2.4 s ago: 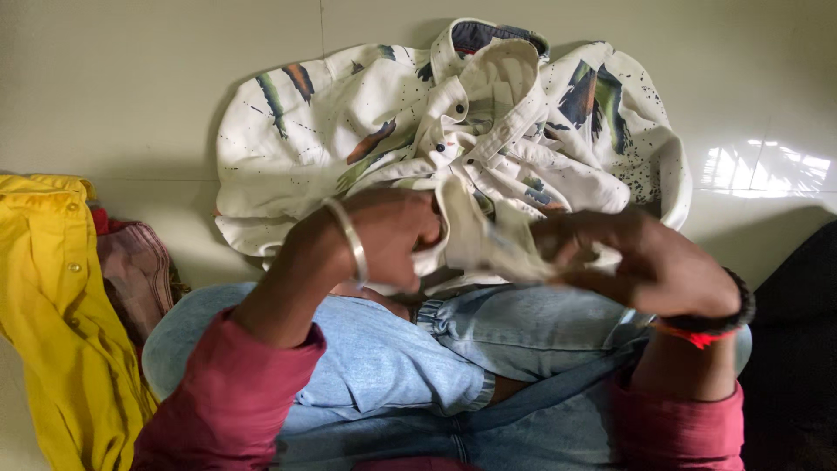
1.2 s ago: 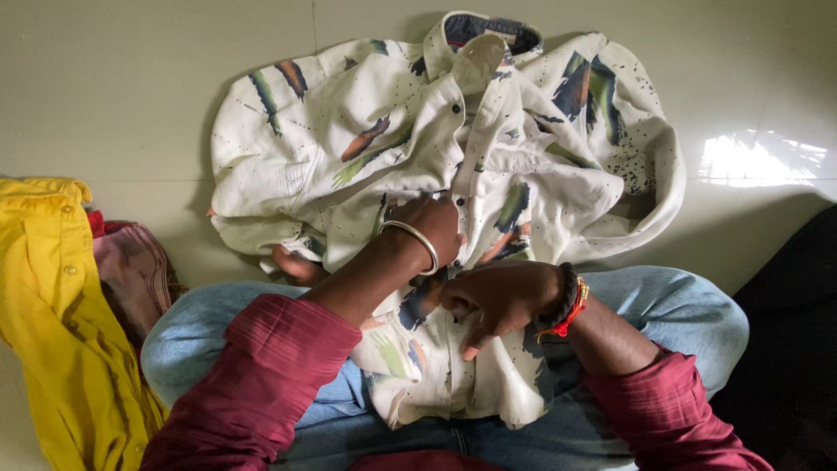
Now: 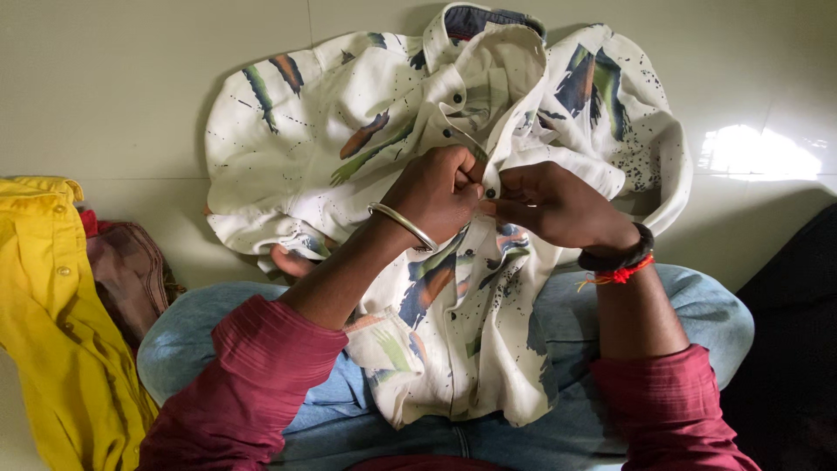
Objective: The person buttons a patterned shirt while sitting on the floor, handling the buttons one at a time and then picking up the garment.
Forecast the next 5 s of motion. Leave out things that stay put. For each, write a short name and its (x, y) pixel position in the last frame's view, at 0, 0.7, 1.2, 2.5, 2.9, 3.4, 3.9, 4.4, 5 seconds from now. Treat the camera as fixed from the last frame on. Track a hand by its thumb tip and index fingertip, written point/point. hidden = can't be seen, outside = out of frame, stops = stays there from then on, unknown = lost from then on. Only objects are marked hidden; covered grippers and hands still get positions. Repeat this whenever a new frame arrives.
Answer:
white patterned shirt: (451, 183) (453, 183) (448, 183) (451, 172) (450, 169) stops
left hand: (478, 191)/(472, 188) (471, 196)/(460, 198) (474, 200)/(452, 197) (474, 204)/(465, 199) (469, 204)/(464, 196) (468, 205)/(463, 199) (468, 204)/(461, 202) (473, 193)/(463, 191) (474, 199)/(462, 200)
right hand: (486, 210)/(499, 218) (485, 202)/(497, 214) (484, 204)/(492, 213) (494, 171)/(490, 198) (494, 172)/(489, 199) (487, 163)/(487, 200) (482, 164)/(482, 198) stops

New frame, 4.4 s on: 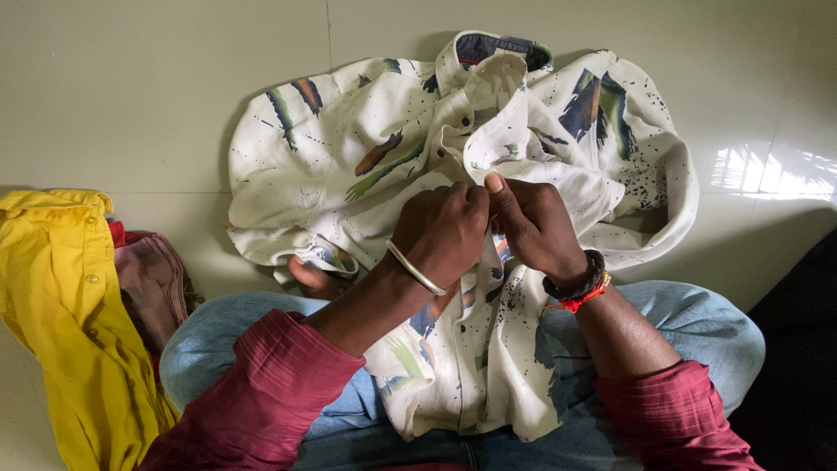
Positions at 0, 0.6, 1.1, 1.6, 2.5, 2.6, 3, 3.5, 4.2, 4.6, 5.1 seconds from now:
left hand: (482, 211)/(472, 209) (483, 216)/(472, 217) (480, 219)/(471, 220) (481, 217)/(476, 214) (477, 217)/(472, 217) (479, 217)/(472, 217) (484, 218)/(474, 217) (485, 219)/(475, 211) (489, 205)/(494, 179) (481, 214)/(474, 193) (449, 191)/(456, 176)
right hand: (494, 179)/(490, 217) (492, 182)/(489, 219) (488, 182)/(489, 218) (492, 179)/(489, 215) (490, 181)/(489, 215) (489, 181)/(490, 215) (489, 181)/(490, 215) (491, 176)/(492, 216) (507, 168)/(496, 207) (497, 190)/(488, 209) (514, 186)/(524, 209)

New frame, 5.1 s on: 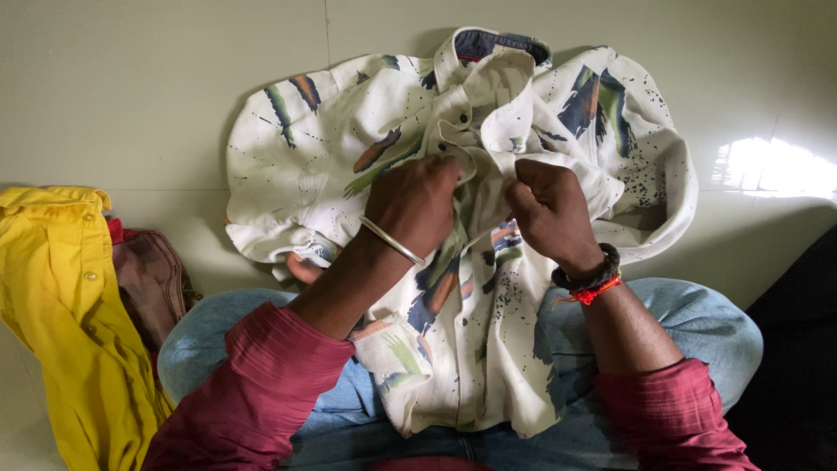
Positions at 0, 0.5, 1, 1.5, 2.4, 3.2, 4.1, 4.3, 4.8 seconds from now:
left hand: (447, 187)/(454, 173) (427, 206)/(424, 182) (443, 242)/(439, 231) (452, 229)/(450, 213) (476, 238)/(475, 206) (488, 246)/(494, 206) (498, 253)/(498, 223) stops
right hand: (512, 183)/(522, 205) (498, 158)/(501, 148) (486, 174)/(488, 174) (481, 200)/(483, 201) (499, 250)/(489, 246) (525, 252)/(496, 240) (522, 262)/(500, 244) (520, 264)/(499, 248) (518, 267)/(493, 250)

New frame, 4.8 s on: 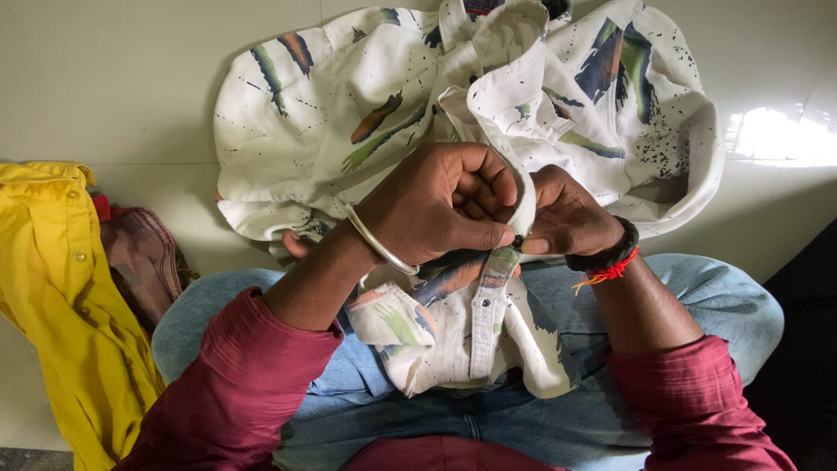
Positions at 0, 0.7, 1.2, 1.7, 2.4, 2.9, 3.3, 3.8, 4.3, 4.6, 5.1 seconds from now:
white patterned shirt: (468, 149) (468, 147) (474, 147) (470, 147) (480, 149) (470, 144) (475, 145) (476, 146) (487, 144) stops
left hand: (513, 241)/(510, 208) (512, 230)/(499, 207) (512, 203)/(490, 199) (515, 187)/(522, 173) (501, 184)/(498, 175) (500, 171)/(504, 145) (516, 164)/(507, 129) (515, 159)/(513, 133) (515, 139)/(516, 122) (506, 153)/(512, 144) (518, 146)/(519, 119)
right hand: (532, 248)/(504, 230) (533, 233)/(502, 210) (519, 201)/(508, 195) (542, 172)/(528, 173) (506, 202)/(498, 145) (521, 167)/(525, 138) (524, 156)/(533, 137) (540, 147)/(535, 127) (538, 140)/(527, 130) (532, 156)/(522, 148) (534, 145)/(528, 134)

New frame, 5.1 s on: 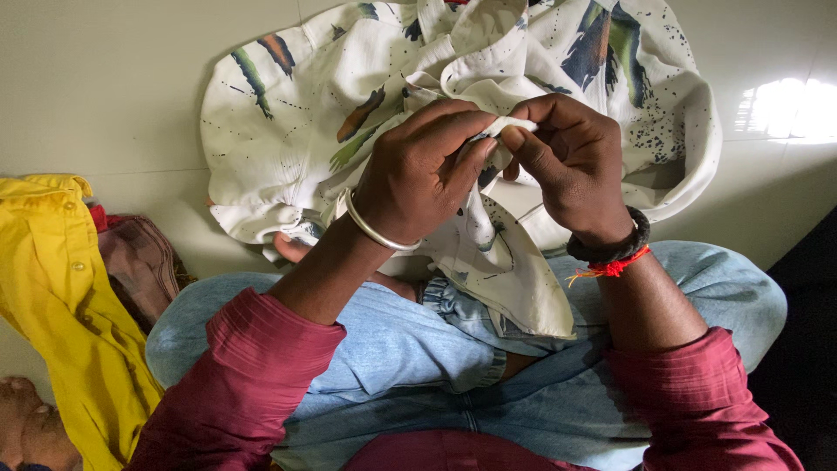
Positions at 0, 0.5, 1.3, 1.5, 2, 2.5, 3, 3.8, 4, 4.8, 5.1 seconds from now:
left hand: (492, 140)/(491, 111) (497, 146)/(490, 128) (489, 149)/(493, 144) (483, 147)/(490, 147) (480, 137)/(496, 130) (471, 167)/(454, 169) (471, 133)/(461, 155) (418, 94)/(400, 109) (429, 105)/(408, 93) (415, 175)/(425, 156) (394, 248)/(391, 229)
right hand: (513, 137)/(507, 126) (521, 137)/(515, 124) (514, 150)/(517, 130) (506, 158)/(512, 131) (508, 139)/(515, 119) (530, 117)/(547, 101) (492, 145)/(522, 137) (527, 108)/(530, 153) (525, 108)/(531, 153) (577, 77)/(573, 121) (599, 75)/(578, 81)

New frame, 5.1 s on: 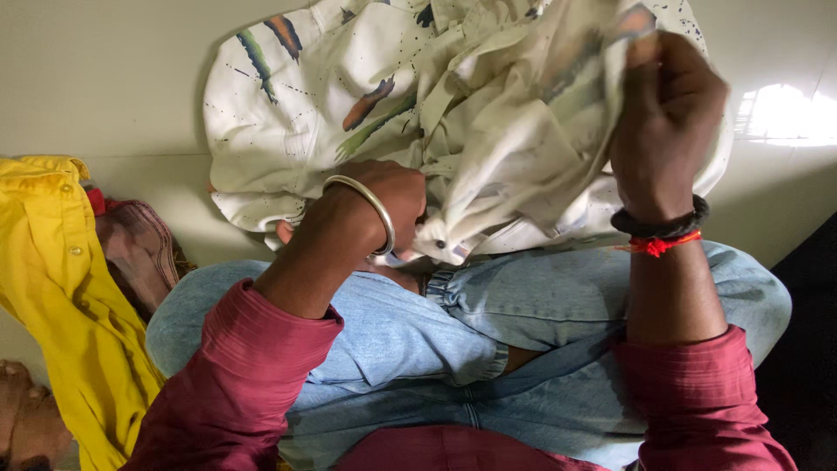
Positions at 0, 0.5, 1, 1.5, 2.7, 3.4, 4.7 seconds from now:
white patterned shirt: (468, 128) (471, 137) (471, 140) (468, 164) (472, 167) (476, 167) (639, 181)
left hand: (401, 240)/(398, 220) (452, 168)/(425, 99) (455, 232)/(456, 230) (474, 136)/(473, 117) (468, 90)/(445, 39) (508, 149)/(510, 102) (498, 297)/(487, 266)
right hand: (618, 68)/(594, 74) (465, 322)/(481, 315) (474, 157)/(521, 81) (486, 222)/(496, 224) (548, 111)/(551, 107) (524, 116)/(572, 27) outside/(821, 55)

